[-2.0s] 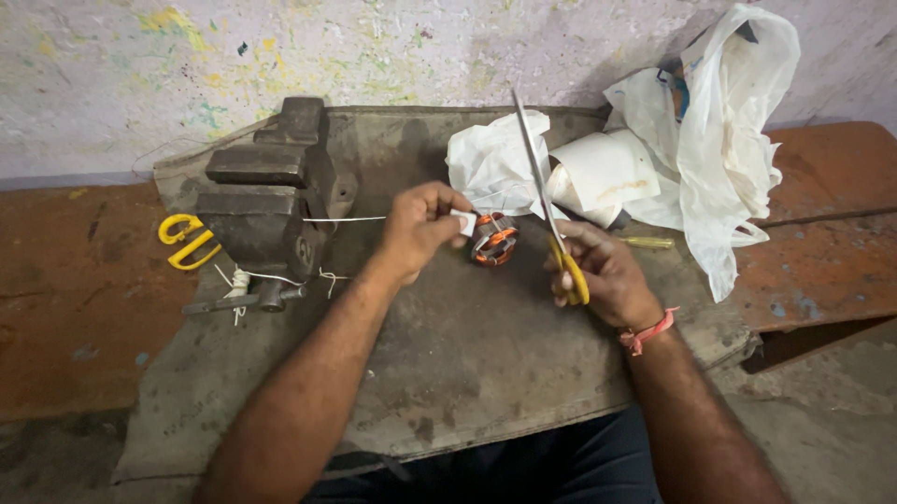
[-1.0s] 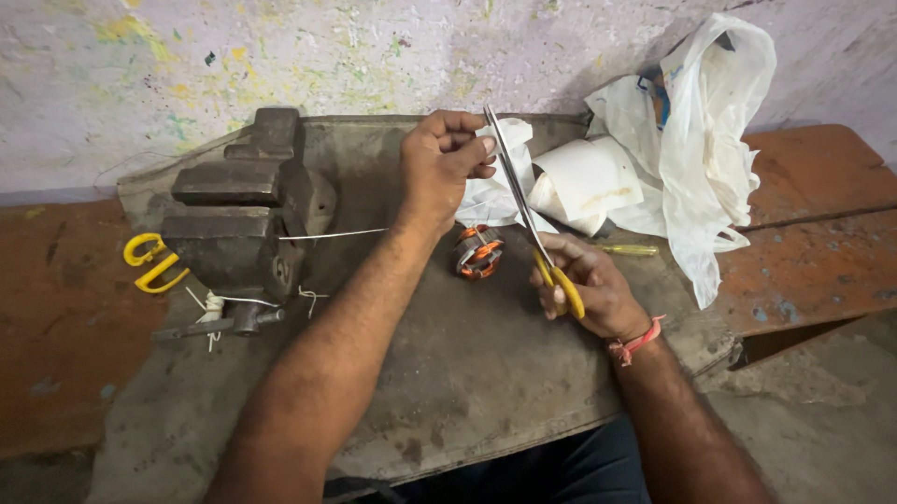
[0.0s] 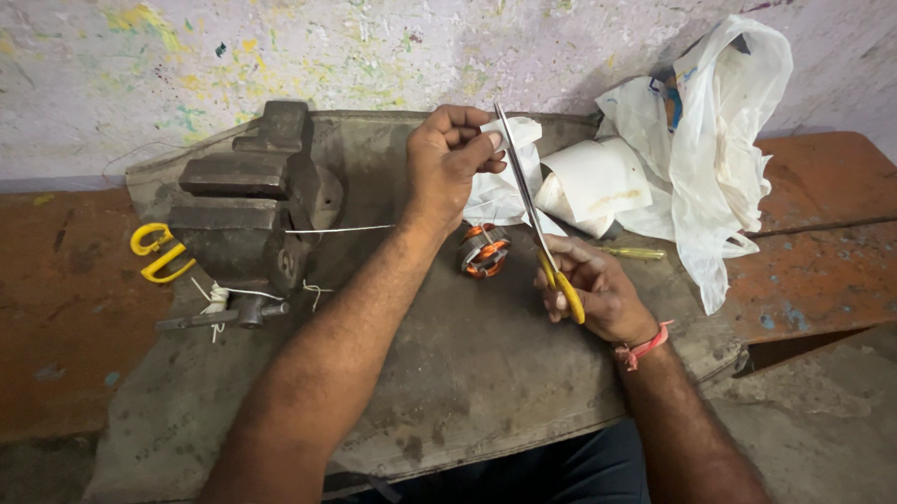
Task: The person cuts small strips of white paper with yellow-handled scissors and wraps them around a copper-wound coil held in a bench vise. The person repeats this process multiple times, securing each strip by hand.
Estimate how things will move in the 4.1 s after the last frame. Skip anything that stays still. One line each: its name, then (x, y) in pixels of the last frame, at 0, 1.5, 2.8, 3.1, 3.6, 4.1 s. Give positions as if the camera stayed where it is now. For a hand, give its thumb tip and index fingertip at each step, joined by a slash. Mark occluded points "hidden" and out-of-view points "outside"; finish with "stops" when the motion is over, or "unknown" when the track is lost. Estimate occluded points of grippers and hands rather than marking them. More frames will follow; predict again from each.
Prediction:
large yellow-handled scissors: (544, 246) hidden (643, 233) stops
copper-wound coil: (484, 251) (484, 251) (502, 239) stops
left hand: (493, 136)/(486, 121) (528, 220)/(528, 214) (488, 238)/(490, 205) (497, 248)/(494, 210) (496, 247)/(483, 213) (499, 243)/(476, 212)
right hand: (557, 299)/(538, 241) (589, 255)/(593, 211) (504, 274)/(504, 257) (494, 272)/(497, 256) (499, 271)/(502, 262) (500, 274)/(504, 268)

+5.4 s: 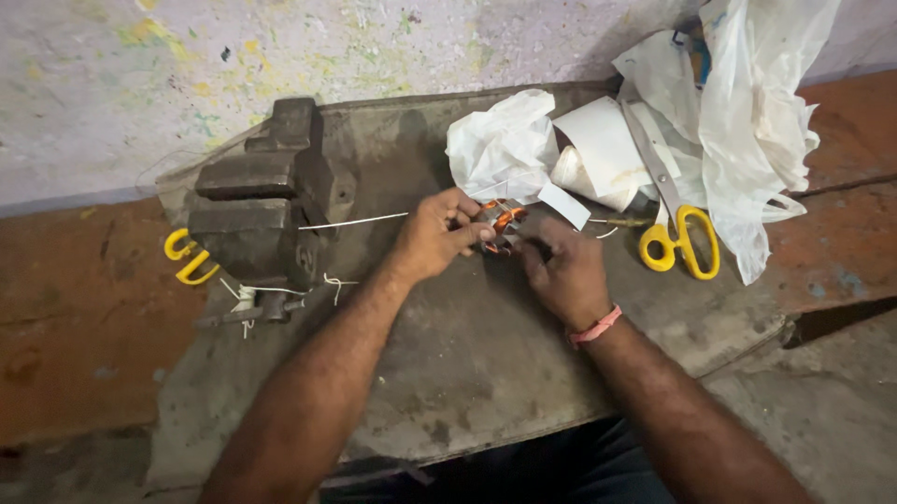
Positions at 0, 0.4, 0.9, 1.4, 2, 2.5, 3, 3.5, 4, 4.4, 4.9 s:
right hand: (520, 247)/(523, 233) (510, 246)/(505, 236) (511, 246)/(509, 241) (509, 250)/(503, 244) (505, 257)/(502, 249) (503, 254)/(496, 246) (498, 252)/(505, 250) (497, 262)/(490, 255) (502, 265)/(483, 251) stops

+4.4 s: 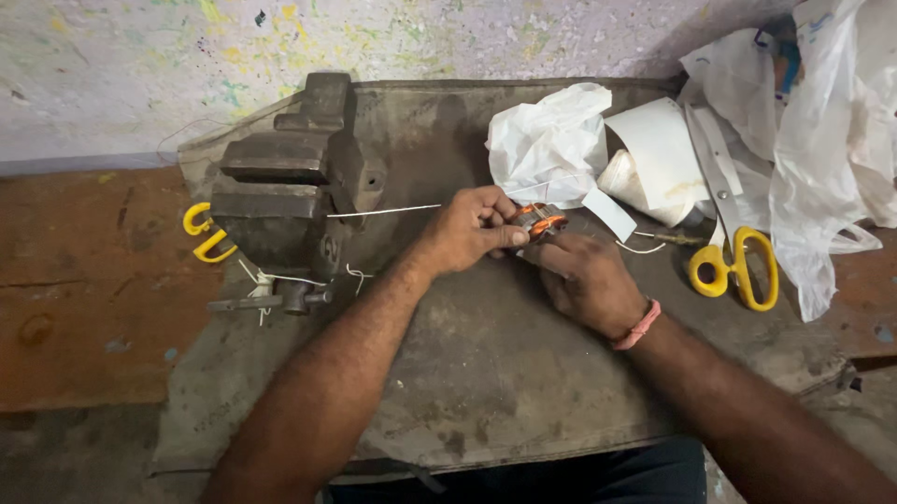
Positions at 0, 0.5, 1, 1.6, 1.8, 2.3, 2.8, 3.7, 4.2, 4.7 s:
left hand: (524, 236)/(516, 224) (525, 236)/(518, 223) (526, 233)/(516, 221) (529, 231)/(515, 222) (530, 230)/(516, 224) (531, 235)/(516, 225) (530, 240)/(525, 198) (532, 245)/(533, 217) (531, 250)/(529, 225) (518, 255)/(521, 229)
right hand: (545, 272)/(525, 254) (549, 271)/(524, 258) (549, 276)/(524, 260) (547, 274)/(518, 255) (549, 269)/(518, 251) (545, 284)/(528, 265) (547, 290)/(525, 268) (533, 268)/(535, 257) (534, 265)/(532, 252) (550, 261)/(570, 253)

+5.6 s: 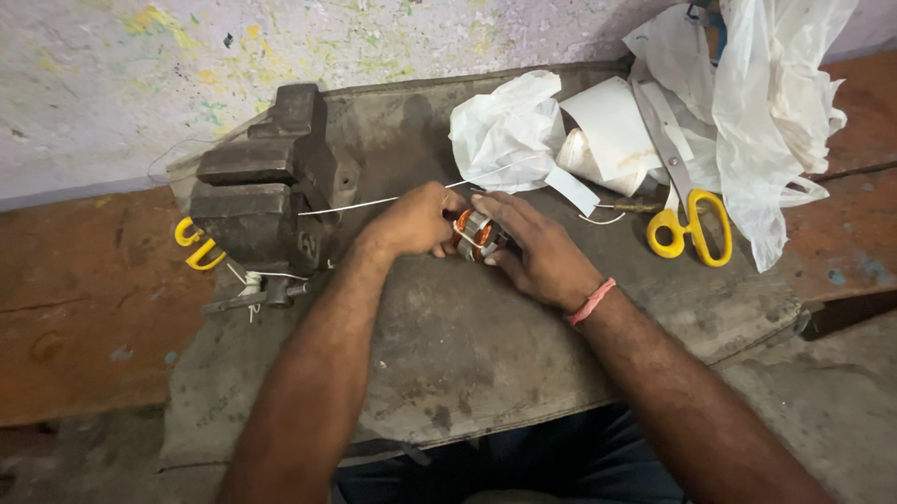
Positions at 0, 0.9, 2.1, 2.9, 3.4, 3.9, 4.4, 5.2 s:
copper-wound coil: (479, 235) (478, 233) (478, 229) (483, 224) (486, 226) (486, 224) (492, 222) (496, 223)
left hand: (451, 229)/(463, 229) (461, 228)/(472, 228) (454, 228)/(469, 228) (478, 228)/(481, 167) (483, 227)/(490, 164) (472, 203)/(440, 151) (473, 217)/(460, 149) (497, 240)/(498, 157)
right hand: (491, 262)/(476, 199) (496, 257)/(476, 197) (493, 249)/(485, 193) (507, 237)/(501, 192) (505, 224)/(504, 193) (506, 223)/(510, 194) (519, 225)/(518, 190) (650, 171)/(661, 161)

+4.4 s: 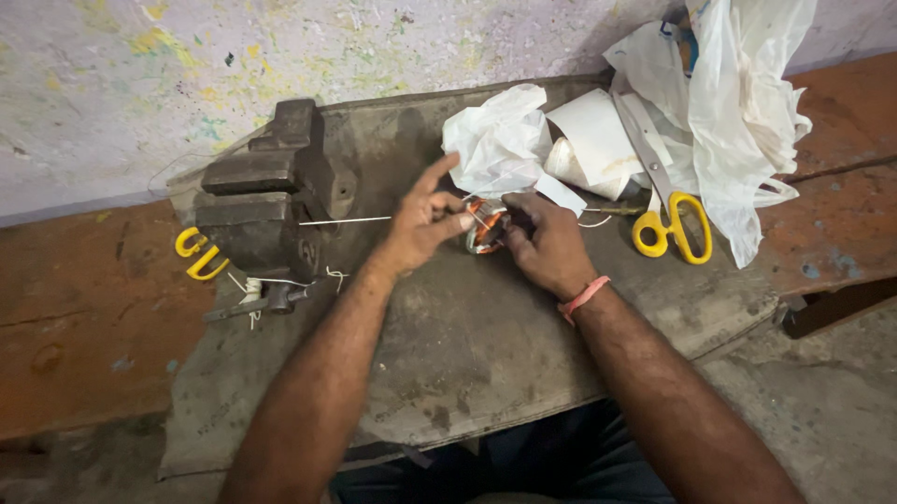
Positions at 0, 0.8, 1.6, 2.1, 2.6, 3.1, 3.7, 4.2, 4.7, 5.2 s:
large yellow-handled scissors: (663, 189) (658, 185) (684, 222) (599, 286) (599, 276) (688, 182) stops
copper-wound coil: (486, 228) (491, 229) (505, 217) (508, 213) (503, 215) (496, 225) (486, 233) (486, 231) (485, 231) (491, 227)
left hand: (469, 224)/(455, 160) (492, 245)/(491, 167) (497, 205)/(508, 168) (501, 206)/(514, 176) (498, 209)/(506, 186) (482, 229)/(488, 196) (466, 227)/(465, 182) stops
right hand: (512, 231)/(510, 197) (634, 178)/(644, 169) (659, 192)/(663, 154) (567, 280)/(558, 247) (560, 278)/(554, 244) (575, 201)/(560, 169) (505, 233)/(487, 202) (506, 231)/(490, 204) (502, 230)/(485, 202) (513, 224)/(505, 195)

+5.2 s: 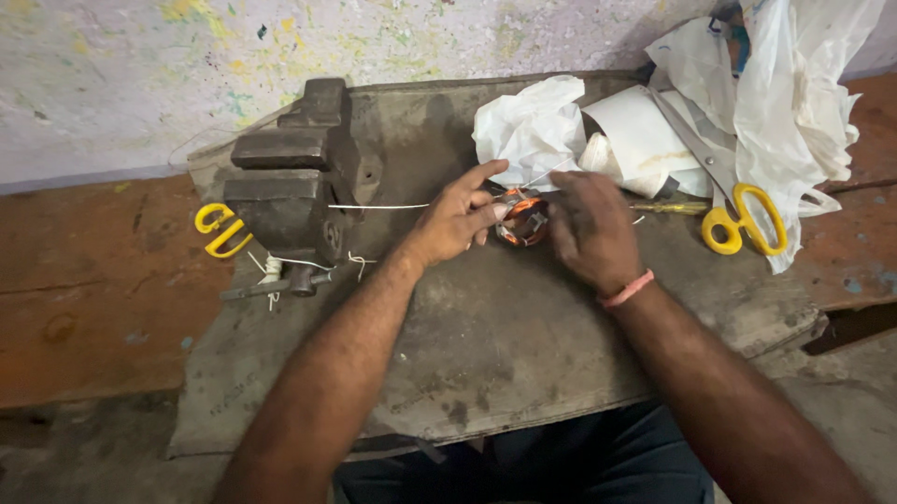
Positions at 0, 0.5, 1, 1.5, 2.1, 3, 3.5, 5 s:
left hand: (500, 213)/(502, 167) (506, 206)/(507, 168) (510, 210)/(512, 173) (512, 211)/(516, 177) (508, 212)/(514, 179) (507, 213)/(513, 185) stops
right hand: (551, 215)/(547, 184) (520, 233)/(513, 223) (524, 234)/(514, 226) (523, 234)/(523, 224) (517, 238)/(514, 228) (556, 230)/(567, 229) (532, 242)/(517, 228) (520, 250)/(518, 237)

